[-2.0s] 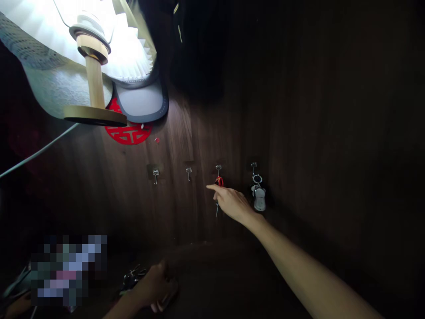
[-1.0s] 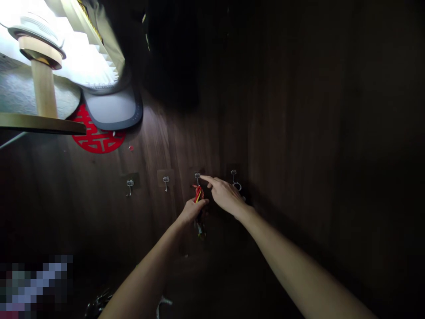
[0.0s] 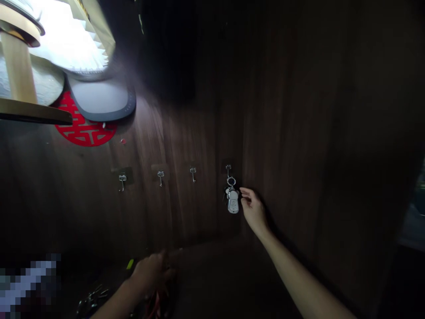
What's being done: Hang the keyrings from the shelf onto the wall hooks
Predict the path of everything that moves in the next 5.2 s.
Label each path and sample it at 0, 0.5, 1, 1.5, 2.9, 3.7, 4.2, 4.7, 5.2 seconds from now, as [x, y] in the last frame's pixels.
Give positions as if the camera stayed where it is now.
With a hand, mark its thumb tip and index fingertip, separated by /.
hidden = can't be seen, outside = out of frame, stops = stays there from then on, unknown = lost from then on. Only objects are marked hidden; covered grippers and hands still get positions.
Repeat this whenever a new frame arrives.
large key bunch with red and multicoloured cords: hidden hidden hidden hidden hidden [170, 289] [153, 317] outside outside
keyring with large silver fob: [232, 200] [234, 202] [237, 202] [235, 199] [226, 199] [207, 298] [192, 297] [195, 297] [196, 297]
right hand: [243, 198]/[238, 190] [238, 191]/[233, 190] [250, 184]/[241, 171] [244, 178]/[231, 168] [242, 173]/[231, 169] [212, 285]/[200, 275] [194, 303]/[185, 284] [204, 286]/[207, 299] [204, 286]/[212, 310]

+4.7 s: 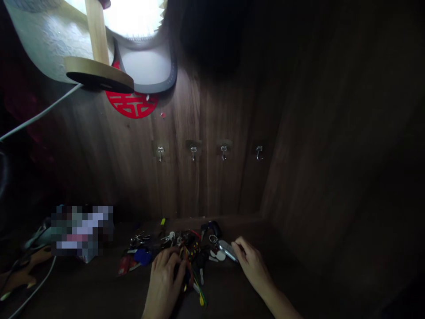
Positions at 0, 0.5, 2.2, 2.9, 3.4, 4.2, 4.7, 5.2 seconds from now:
large key bunch with red and multicoloured cords: [191, 259] [190, 265] [182, 255] stops
keyring with large silver fob: [224, 250] [228, 250] [225, 241] stops
key with yellow tag: [163, 222] [163, 222] [162, 221] [164, 226] [166, 231] [187, 246] [229, 174] [224, 168]
left hand: [184, 260]/[184, 265] [179, 253]/[167, 274] [155, 234]/[164, 223] [159, 236]/[163, 237] [162, 224]/[163, 226] [186, 238]/[184, 242] [178, 230]/[180, 233] [178, 230]/[180, 234]
right hand: [234, 243]/[234, 253] [236, 242]/[241, 260] [211, 247]/[207, 252] [211, 246]/[207, 251] [211, 245]/[207, 249] [189, 238]/[187, 242] [230, 164]/[231, 168] [224, 158]/[225, 161]

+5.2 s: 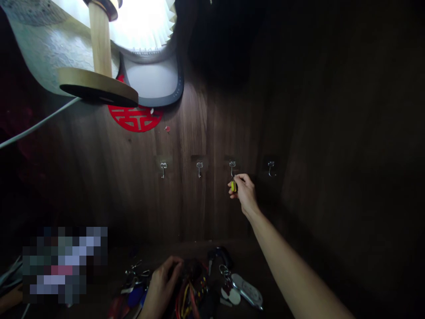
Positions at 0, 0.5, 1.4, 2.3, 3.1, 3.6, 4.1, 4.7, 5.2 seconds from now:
small dark key on a ring: hidden hidden hidden hidden [170, 269] [202, 278] [204, 272] [203, 280] [238, 208]
left hand: [181, 263]/[184, 267] [181, 263]/[184, 268] [176, 263]/[178, 264] [149, 264]/[157, 256] [164, 267]/[165, 269] [199, 278]/[197, 284] [198, 276]/[201, 273] [198, 281]/[199, 286] [184, 267]/[186, 274]
right hand: [234, 176]/[235, 179] [235, 187]/[235, 189] [222, 282]/[214, 284] [230, 275]/[221, 269] [213, 286]/[209, 291] [205, 285]/[205, 286] [216, 271]/[213, 276] [211, 283]/[208, 290] [239, 202]/[239, 208]

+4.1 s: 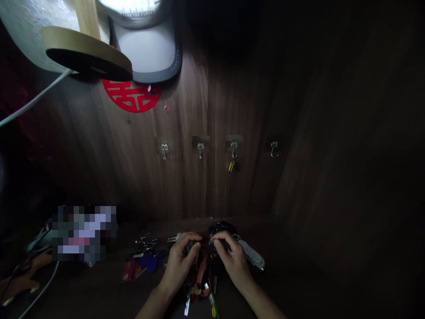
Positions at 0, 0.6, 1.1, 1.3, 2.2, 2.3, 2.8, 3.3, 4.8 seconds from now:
small dark key on a ring: [205, 241] [204, 247] [238, 186] [240, 165] [235, 166] stops
left hand: [200, 244]/[203, 242] [200, 247]/[200, 252] [187, 238]/[189, 244] [186, 237]/[188, 243] [186, 238]/[188, 243] [186, 238]/[188, 243] [177, 235]/[181, 234] [160, 235]/[166, 233] [191, 241]/[186, 248]
right hand: [216, 240]/[213, 244] [211, 249]/[209, 255] [239, 180]/[239, 186] [242, 158]/[242, 163] [235, 178]/[235, 184] [232, 188]/[232, 193] [212, 248]/[204, 246] [201, 264]/[198, 268] [200, 252]/[195, 254]

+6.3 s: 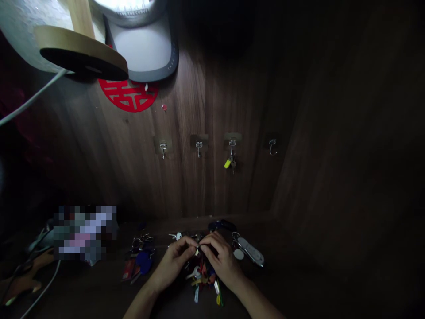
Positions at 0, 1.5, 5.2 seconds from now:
large key bunch with red and multicoloured cords: [204, 272] [204, 272] [193, 263]
small metal key on a ring: [198, 249] [235, 162] [232, 164]
left hand: [197, 247]/[198, 252] [181, 234]/[183, 232] [144, 242]/[156, 251]
right hand: [204, 244]/[200, 249] [238, 162]/[235, 159] [195, 235]/[198, 241]

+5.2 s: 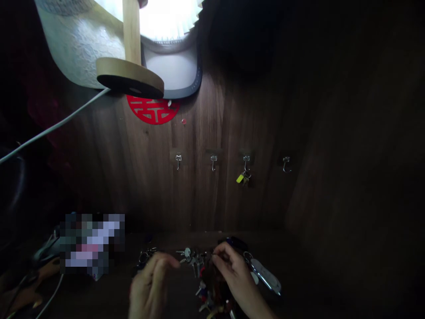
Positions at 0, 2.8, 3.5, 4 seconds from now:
large key bunch with red and multicoloured cords: [216, 288] [222, 278] [222, 278] [217, 290]
small metal key on a ring: [207, 258] [251, 177] stops
right hand: [212, 255]/[214, 261] [250, 171]/[251, 173] [239, 222]/[238, 218] [210, 280]/[201, 279]

